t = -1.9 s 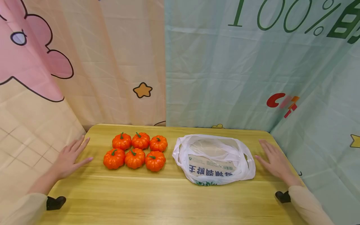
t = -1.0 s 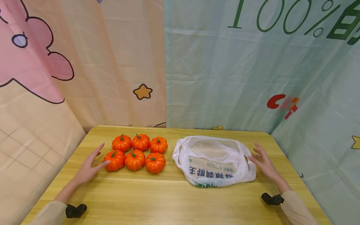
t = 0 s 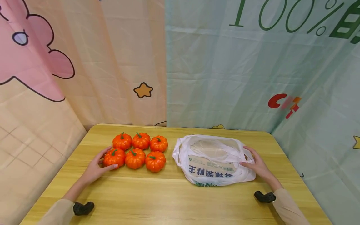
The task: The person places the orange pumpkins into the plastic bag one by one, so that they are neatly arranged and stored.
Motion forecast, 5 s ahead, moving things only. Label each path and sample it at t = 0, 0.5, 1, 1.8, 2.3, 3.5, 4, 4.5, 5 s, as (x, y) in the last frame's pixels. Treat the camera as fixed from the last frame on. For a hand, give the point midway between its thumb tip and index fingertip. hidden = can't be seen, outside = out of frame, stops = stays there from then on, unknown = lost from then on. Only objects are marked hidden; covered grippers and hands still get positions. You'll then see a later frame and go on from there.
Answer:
small orange pumpkin: (114, 159) (114, 158) (114, 158) (114, 159) (113, 157) (142, 155) (162, 154) (180, 150) (194, 151)
left hand: (112, 156) (112, 157) (112, 157) (110, 158) (110, 157) (140, 155) (160, 154) (180, 150) (194, 149)

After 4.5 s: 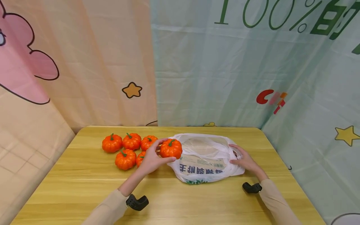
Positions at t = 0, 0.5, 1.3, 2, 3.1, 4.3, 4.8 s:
small orange pumpkin: (171, 149) (185, 149) (205, 149) (213, 148) (218, 146) stops
left hand: (170, 149) (184, 148) (205, 147) (214, 146) stops

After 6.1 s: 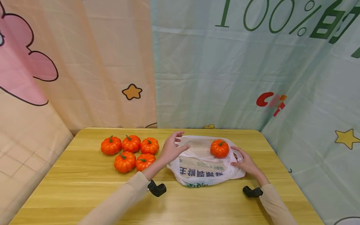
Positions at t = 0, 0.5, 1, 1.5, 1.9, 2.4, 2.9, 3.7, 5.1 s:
left hand: (186, 139) (165, 138) (148, 139) (132, 137) (119, 135) (109, 136) (105, 139) (108, 142) unknown

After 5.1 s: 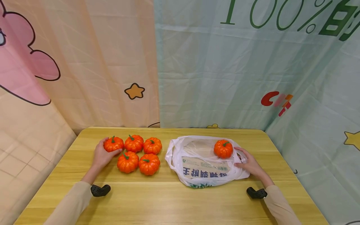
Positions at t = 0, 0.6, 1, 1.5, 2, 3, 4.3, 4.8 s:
small orange pumpkin: hidden (113, 144) (113, 141) (119, 136) (124, 132) (159, 129) (192, 140) (200, 147)

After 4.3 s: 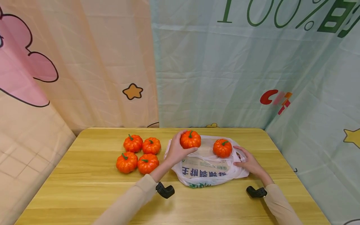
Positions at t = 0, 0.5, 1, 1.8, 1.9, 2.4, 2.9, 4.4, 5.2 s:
small orange pumpkin: (190, 140) (199, 147) (202, 149) stops
left hand: (191, 139) (200, 146) (204, 149) (203, 147) (203, 147) (202, 147) (202, 147) (197, 146) (182, 142)

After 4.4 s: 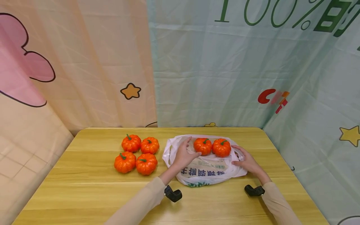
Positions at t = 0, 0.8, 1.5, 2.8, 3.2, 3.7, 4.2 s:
left hand: (195, 145) (180, 141) (160, 142) (120, 151) (119, 154) (121, 158) (122, 160)

